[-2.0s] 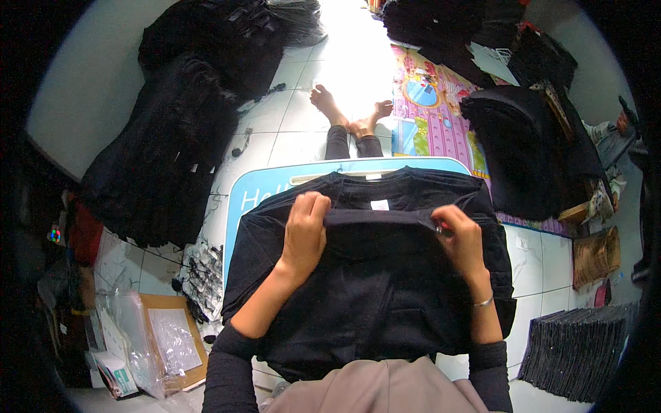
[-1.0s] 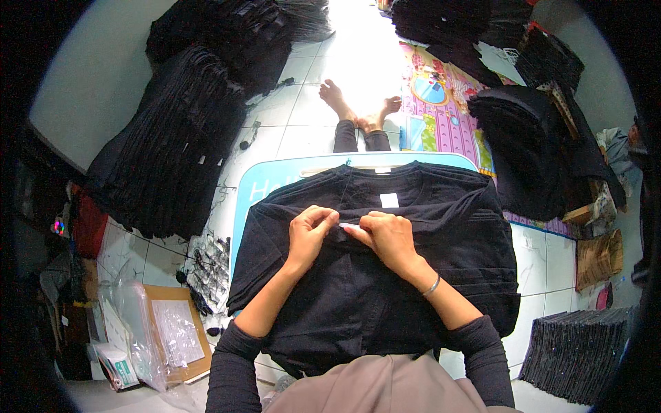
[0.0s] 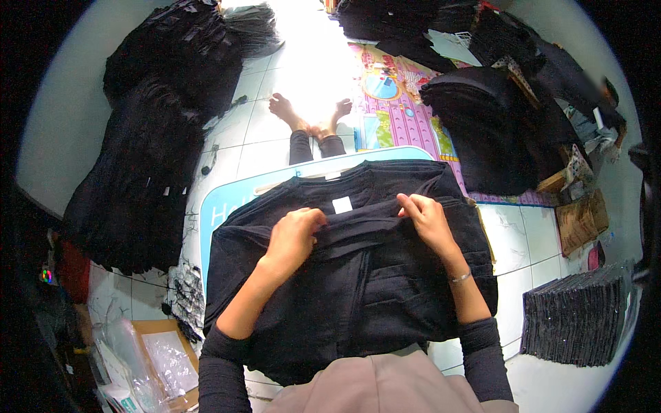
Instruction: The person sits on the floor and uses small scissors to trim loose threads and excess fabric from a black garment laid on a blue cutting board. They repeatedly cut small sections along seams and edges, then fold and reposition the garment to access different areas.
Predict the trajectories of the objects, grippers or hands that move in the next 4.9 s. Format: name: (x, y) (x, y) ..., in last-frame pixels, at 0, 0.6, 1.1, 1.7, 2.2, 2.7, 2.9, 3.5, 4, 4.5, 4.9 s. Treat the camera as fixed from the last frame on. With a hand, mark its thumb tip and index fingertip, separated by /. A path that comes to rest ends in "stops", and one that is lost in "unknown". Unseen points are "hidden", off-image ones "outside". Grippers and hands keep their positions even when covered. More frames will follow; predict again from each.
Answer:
small thread snips: (404, 212) (407, 208) (378, 182) (360, 189) (381, 167) (391, 162) (390, 162) (377, 183) (401, 171) (381, 180) (375, 171)
black T-shirt: (367, 194) (367, 194) (362, 202) (358, 206) (356, 206) (373, 195) (374, 196) (367, 199) (365, 197) (353, 201) (342, 213)
left hand: (320, 237)/(324, 225) (391, 240)/(390, 237) (349, 184)/(358, 176) (351, 182)/(353, 178) (324, 177)/(323, 168) (366, 186)/(360, 179) (373, 179)/(366, 176) (364, 174)/(364, 178) (221, 164)/(209, 154) (302, 201)/(295, 187) (293, 202)/(287, 194)
right hand: (395, 195)/(404, 213) (393, 203)/(406, 210) (374, 172)/(382, 186) (356, 189)/(374, 197) (375, 187)/(389, 176) (380, 171)/(382, 179) (380, 169)/(381, 176) (372, 186)/(388, 188) (383, 172)/(396, 179) (379, 179)/(386, 171) (372, 179)/(376, 171)

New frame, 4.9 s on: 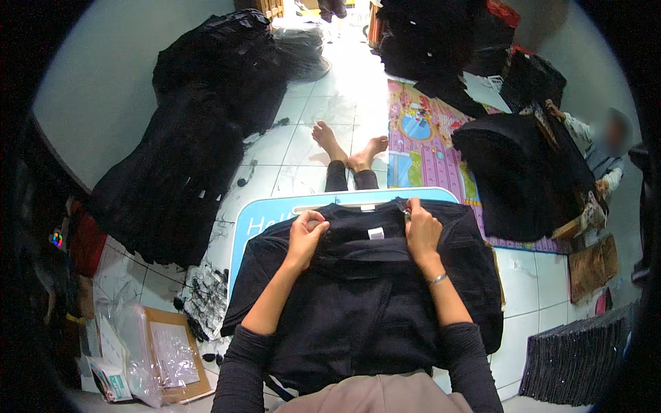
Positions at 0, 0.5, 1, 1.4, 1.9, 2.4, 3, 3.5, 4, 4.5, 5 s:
small thread snips: (405, 208) (328, 233) (348, 223) (341, 228) (341, 231) (409, 214) (405, 218) (406, 253) (349, 259) stops
black T-shirt: (370, 243) (339, 250) (342, 259) (341, 261) (345, 264) (360, 258) (373, 254) (364, 273) (352, 283) stops
left hand: (326, 226)/(322, 218) (328, 221)/(318, 200) (337, 225)/(338, 222) (328, 216)/(329, 220) (322, 215)/(325, 223) (197, 252)/(169, 235) (327, 233)/(333, 225) (330, 271)/(325, 251) (326, 254)/(329, 251) (315, 247)/(318, 247) (197, 221)/(201, 219)
right hand: (402, 215)/(406, 208) (336, 230)/(336, 231) (339, 219)/(345, 214) (337, 232)/(355, 237) (336, 234)/(353, 236) (398, 216)/(410, 209) (409, 219)/(412, 207) (415, 259)/(416, 252) (349, 261)/(367, 263) (343, 265)/(364, 268) (341, 265)/(361, 266)

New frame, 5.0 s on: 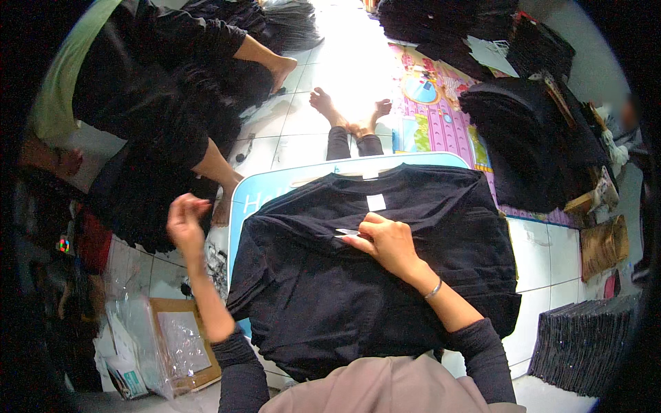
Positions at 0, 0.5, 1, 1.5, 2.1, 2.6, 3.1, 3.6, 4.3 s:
small thread snips: (350, 232) (406, 204) (394, 187) (460, 171) (446, 217) (386, 185) (427, 170) (433, 165) (427, 165)
black T-shirt: (359, 263) (380, 255) (380, 255) hidden hidden hidden hidden hidden hidden
black T-shirt: (400, 198) (400, 198) (389, 208) (417, 220) (404, 231) (377, 222) (397, 208) (408, 209) (406, 210)
left hand: (191, 205)/(196, 202) (320, 231)/(318, 219) (377, 194)/(370, 191) (408, 226)/(404, 210) (394, 186)/(395, 188) (341, 175)/(340, 170) (375, 200)/(369, 191) (412, 187)/(403, 176) (395, 176)/(392, 176)
right hand: (345, 239)/(366, 239) (389, 212)/(408, 208) (393, 188)/(393, 189) (453, 173)/(450, 184) (432, 212)/(439, 216) (393, 191)/(398, 188) (424, 176)/(426, 180) (420, 171)/(420, 180) (419, 168)/(434, 176)

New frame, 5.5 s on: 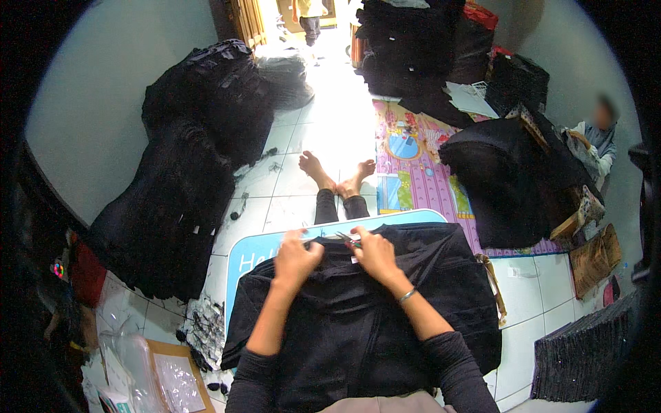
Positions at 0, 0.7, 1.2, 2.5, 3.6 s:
small thread snips: (349, 240) (349, 247) (330, 258) (390, 236) (340, 286)
black T-shirt: (346, 274) (339, 287) (335, 290) (364, 281) (344, 319)
left hand: (310, 245)/(300, 234) (307, 252)/(300, 246) (314, 257)/(311, 244) (313, 269)/(302, 268) (319, 302)/(308, 314)
right hand: (351, 245)/(356, 234) (350, 249)/(351, 241) (324, 264)/(329, 260) (396, 241)/(396, 232) (334, 293)/(354, 286)

